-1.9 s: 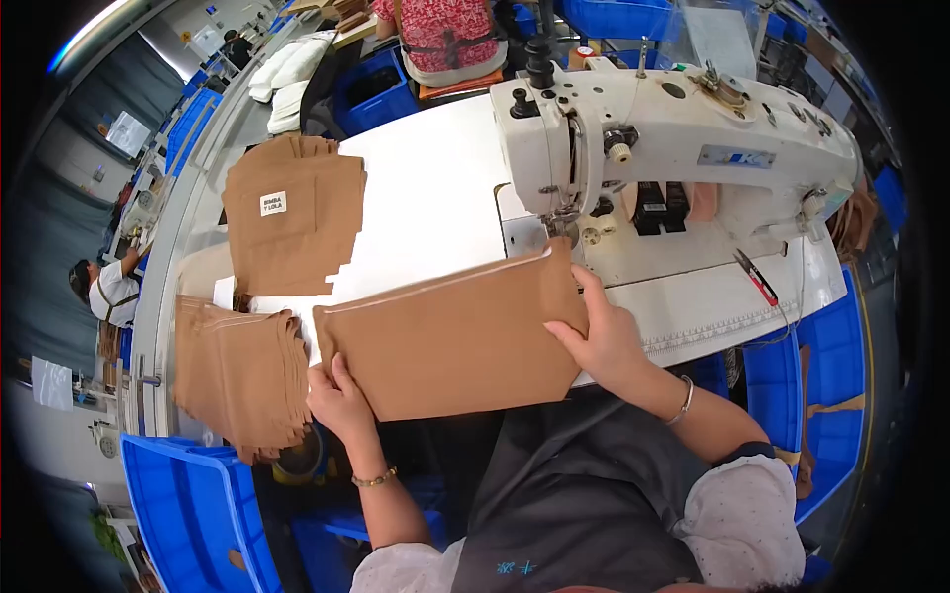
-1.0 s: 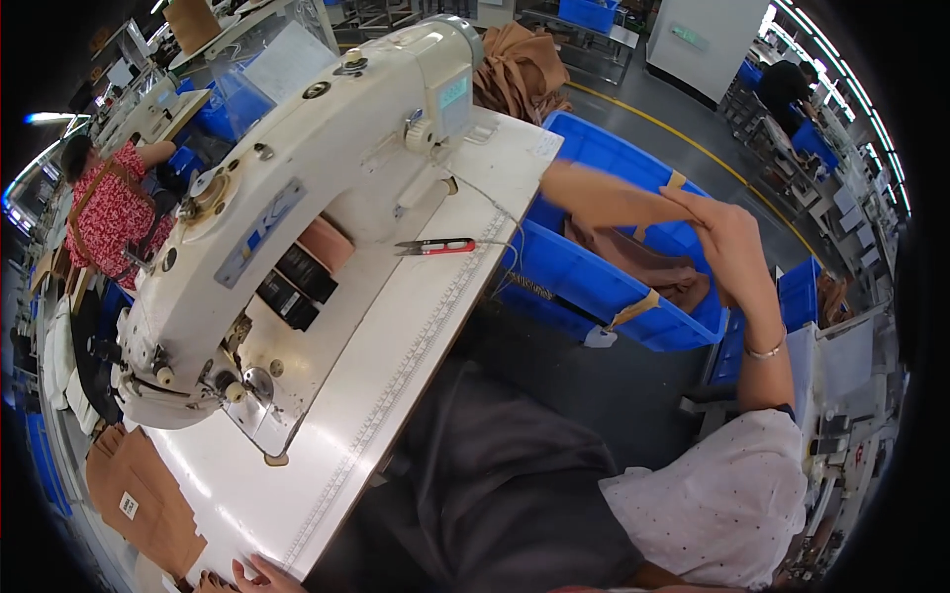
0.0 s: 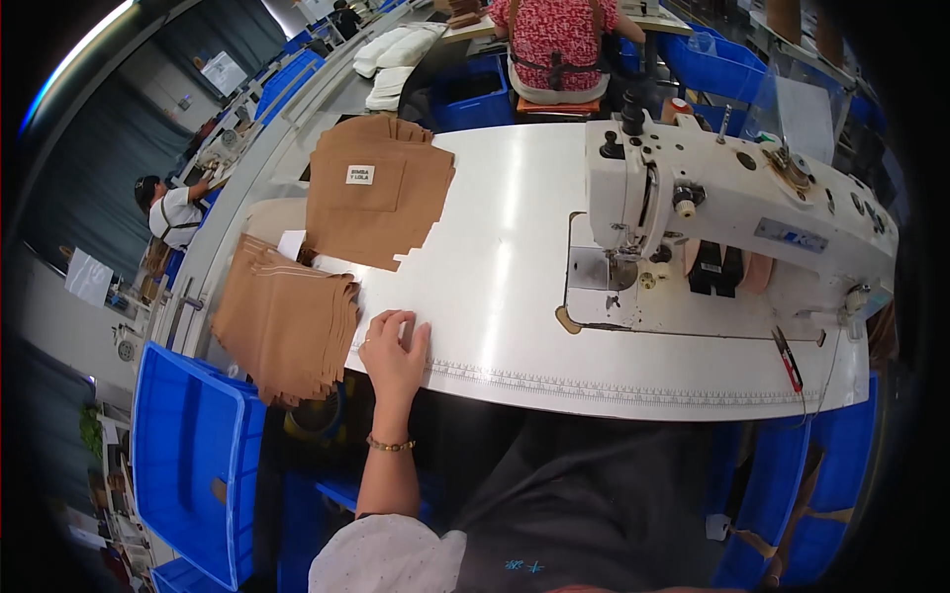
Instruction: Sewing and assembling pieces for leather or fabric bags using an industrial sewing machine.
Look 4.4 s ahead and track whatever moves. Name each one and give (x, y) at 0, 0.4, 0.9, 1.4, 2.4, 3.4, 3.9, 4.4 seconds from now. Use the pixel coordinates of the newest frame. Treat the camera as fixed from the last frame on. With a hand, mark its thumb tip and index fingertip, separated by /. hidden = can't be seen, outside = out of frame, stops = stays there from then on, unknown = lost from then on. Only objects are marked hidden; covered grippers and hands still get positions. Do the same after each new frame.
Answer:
brown fabric panel with pocket and white logo: (376, 196) (367, 194) (368, 187) (447, 302) (470, 255) (505, 250) (478, 252) (492, 243)
brown fabric panel with white stripe: (282, 323) (282, 323) (282, 323) (282, 323) (464, 344) (501, 332) (490, 328) (510, 335)
left hand: (418, 325)/(403, 318) (381, 237)/(375, 233) (378, 231)/(380, 240) (473, 367)/(473, 346) (563, 312)/(552, 302) (581, 290)/(577, 285) (558, 290)/(556, 285) (578, 294)/(572, 292)
right hand: (809, 489)/(809, 496) (809, 516)/(814, 523) (800, 424)/(807, 409) (542, 385)/(538, 357) (555, 393)/(555, 371) (615, 323)/(626, 336) (589, 303)/(583, 308) (593, 304)/(582, 311)

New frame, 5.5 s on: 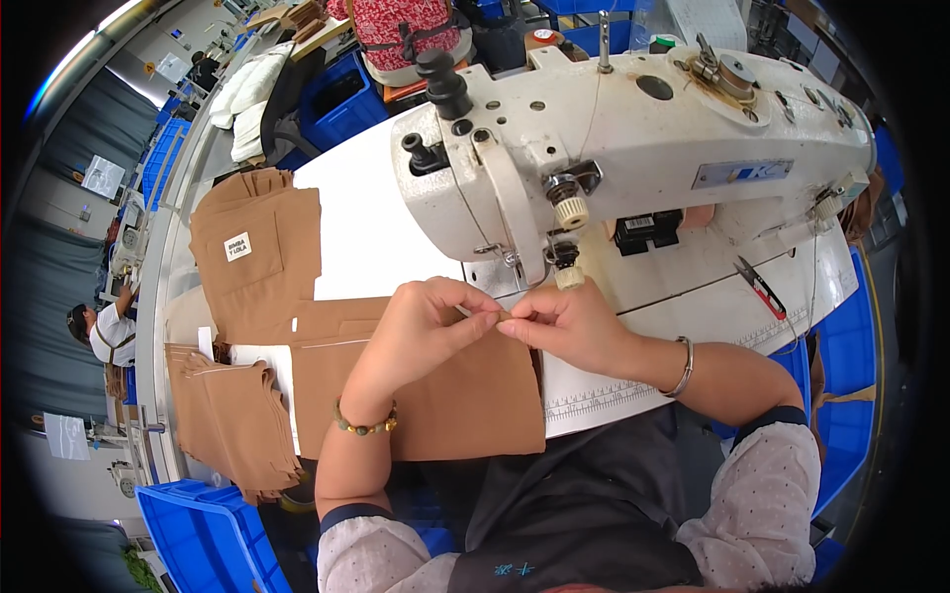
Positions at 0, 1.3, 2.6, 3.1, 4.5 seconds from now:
brown fabric panel with pocket and white logo: (341, 316) (345, 316) (312, 346) (351, 305) (355, 304)
left hand: (490, 321)/(491, 312) (498, 316)/(493, 312) (501, 287)/(499, 289) stops
right hand: (506, 327)/(512, 329) (503, 338)/(510, 335) (558, 360)/(560, 349) (545, 325)/(534, 314) (546, 325)/(535, 309)

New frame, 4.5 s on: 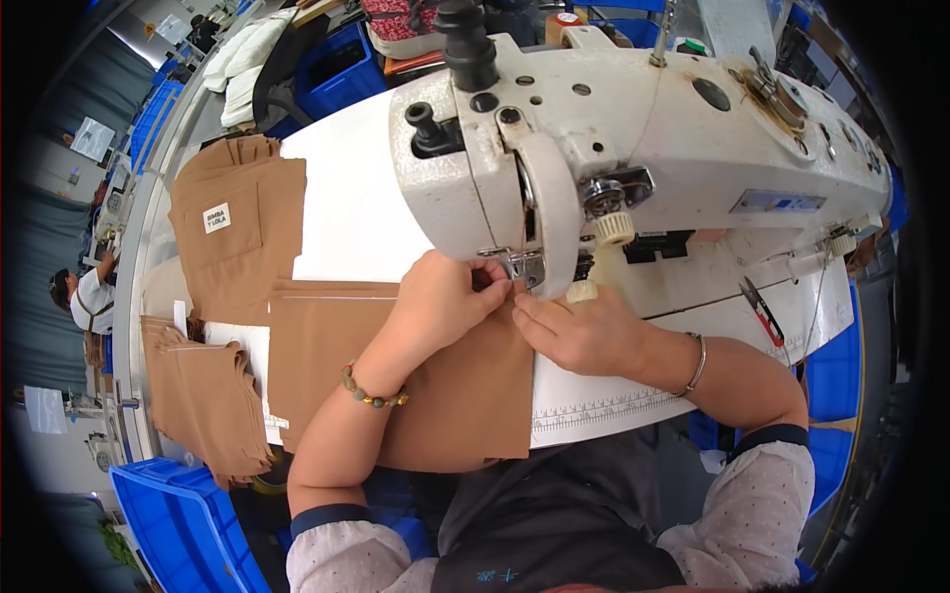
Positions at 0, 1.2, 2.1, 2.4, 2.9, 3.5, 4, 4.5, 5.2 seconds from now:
brown fabric panel with white stripe: (413, 378) (416, 373) (430, 378) (430, 380) (409, 356) (401, 356) (397, 352) (403, 352) (391, 358)
black care label: hidden hidden hidden hidden hidden hidden hidden (634, 237) (593, 276)
left hand: (500, 286)/(489, 286) (501, 265)/(494, 242) (492, 277)/(464, 271) (481, 266)/(456, 257) (367, 271)/(362, 266) (499, 337)/(500, 299) (502, 334)/(512, 300) (514, 357)/(527, 327) (567, 345)/(580, 333)
right hand: (540, 327)/(529, 310) (545, 313)/(548, 307) (545, 363)/(536, 347) (541, 341)/(533, 328) (537, 375)/(523, 357) (538, 389)/(540, 375) (541, 374)/(535, 355) (657, 249)/(656, 232) (615, 332)/(615, 324)

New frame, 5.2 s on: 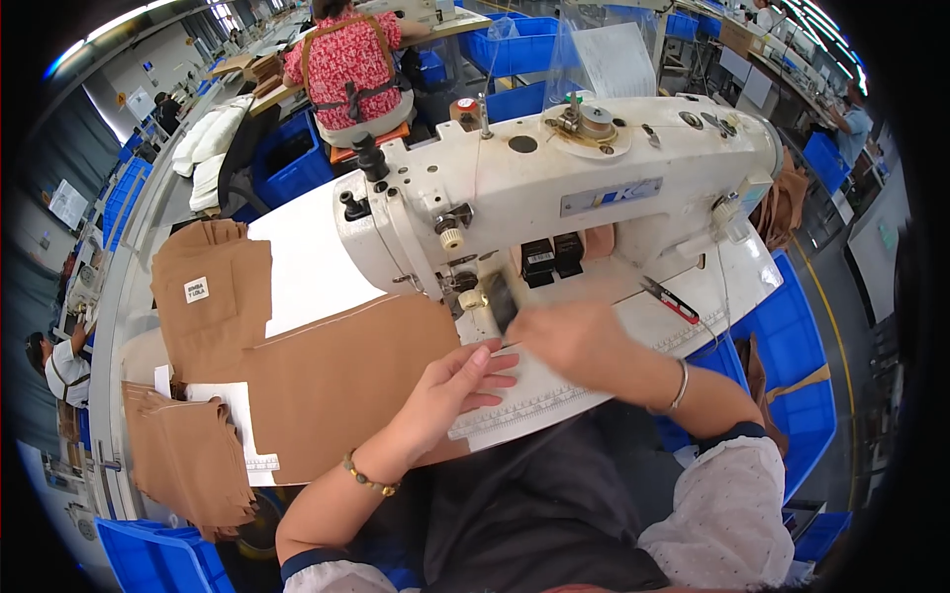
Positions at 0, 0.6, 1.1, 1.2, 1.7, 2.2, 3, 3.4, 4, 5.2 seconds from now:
brown fabric panel with pocket and white logo: hidden hidden hidden hidden hidden hidden hidden hidden (418, 437) (418, 415)
brown fabric panel with white stripe: (353, 385) (353, 385) (353, 385) (353, 385) (353, 385) (353, 385) (353, 385) (356, 379) (345, 361) (315, 362)
black care label: (502, 301) (461, 362) (475, 374) (482, 374) (444, 343) (440, 343) (449, 386) (442, 464) (462, 387) (444, 350)
black care label: (568, 252) (566, 250) (556, 259) (504, 324) (442, 336) (437, 334) (442, 374) (436, 445) (458, 374) (444, 337)
left hand: (490, 358)/(503, 350) (462, 353)/(472, 349) (468, 360)/(482, 358) (471, 361)/(484, 359) (433, 343)/(432, 313) (427, 350)/(423, 337) (447, 385)/(434, 384) (476, 476)/(468, 473) (456, 387)/(452, 388) (434, 339)/(425, 339)
right hand: (529, 342)/(528, 335) (558, 291)/(556, 281) (564, 301)/(560, 294) (529, 364)/(524, 351) (466, 345)/(468, 335) (476, 346)/(474, 335) (484, 396)/(477, 384) (486, 406)/(469, 396) (457, 368)/(453, 356) (488, 409)/(477, 393)

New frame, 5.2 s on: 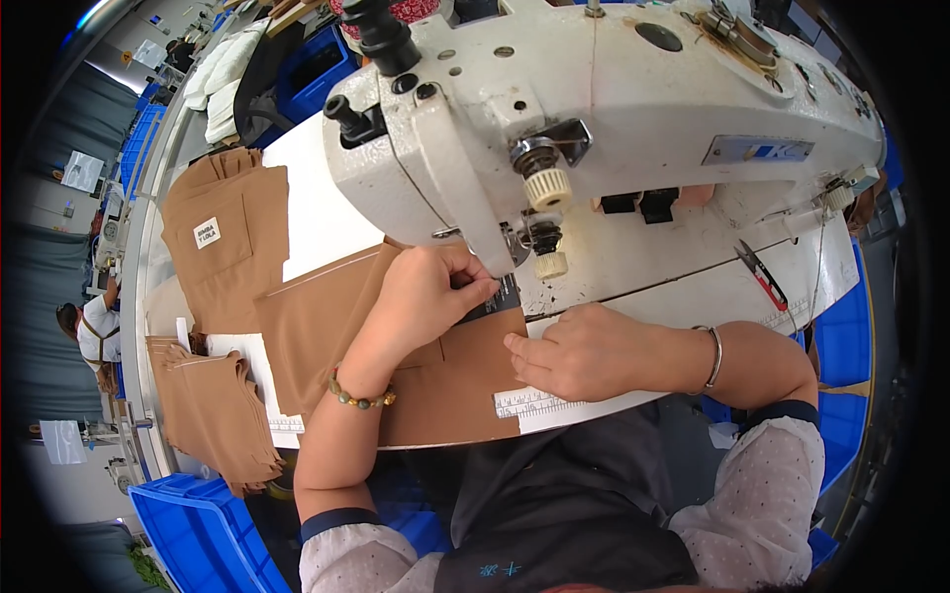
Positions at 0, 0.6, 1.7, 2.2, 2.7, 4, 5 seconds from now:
brown fabric panel with pocket and white logo: (460, 378) (462, 379) (483, 420) (496, 401) (493, 414) hidden hidden
brown fabric panel with white stripe: (338, 314) (337, 314) (380, 336) (379, 337) (380, 337) (370, 306) (372, 308)
left hand: (484, 285)/(473, 283) (491, 284)/(481, 283) (461, 372)/(474, 323) (485, 344)/(498, 316) (493, 348)/(508, 323) (489, 300)/(496, 275) (480, 336)/(503, 320)
right hand: (543, 377)/(533, 356) (542, 339)/(536, 326) (544, 320)/(522, 306) (539, 320)/(535, 314) (539, 298)/(518, 285) (542, 282)/(530, 272) (548, 325)/(522, 321)

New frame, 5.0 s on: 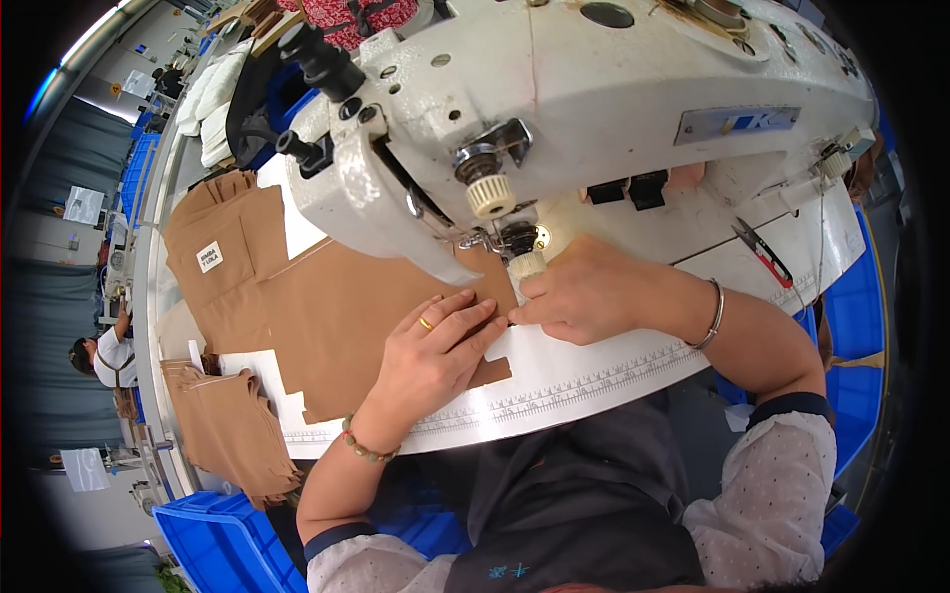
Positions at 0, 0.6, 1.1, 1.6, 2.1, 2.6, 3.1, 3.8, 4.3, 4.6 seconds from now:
brown fabric panel with white stripe: (371, 319) (330, 295) (329, 291) (362, 349) (405, 365) (407, 365) (413, 365) (425, 365) (432, 362) (433, 362)
left hand: (480, 338)/(501, 320) (453, 279)/(471, 262) (457, 271)/(465, 256) (447, 330)/(421, 278) (416, 323)/(424, 320) (472, 295)/(455, 286) (474, 286)/(457, 287) (480, 266)/(458, 272) (479, 258)/(466, 261) (476, 256)/(465, 258)
right hand: (548, 321)/(521, 320) (532, 274)/(523, 268) (532, 282)/(530, 274) (508, 373)/(478, 349) (515, 367)/(497, 341) (520, 355)/(499, 342) (511, 356)/(507, 345) (524, 336)/(518, 328) (532, 325)/(530, 319) (531, 323)/(530, 316)

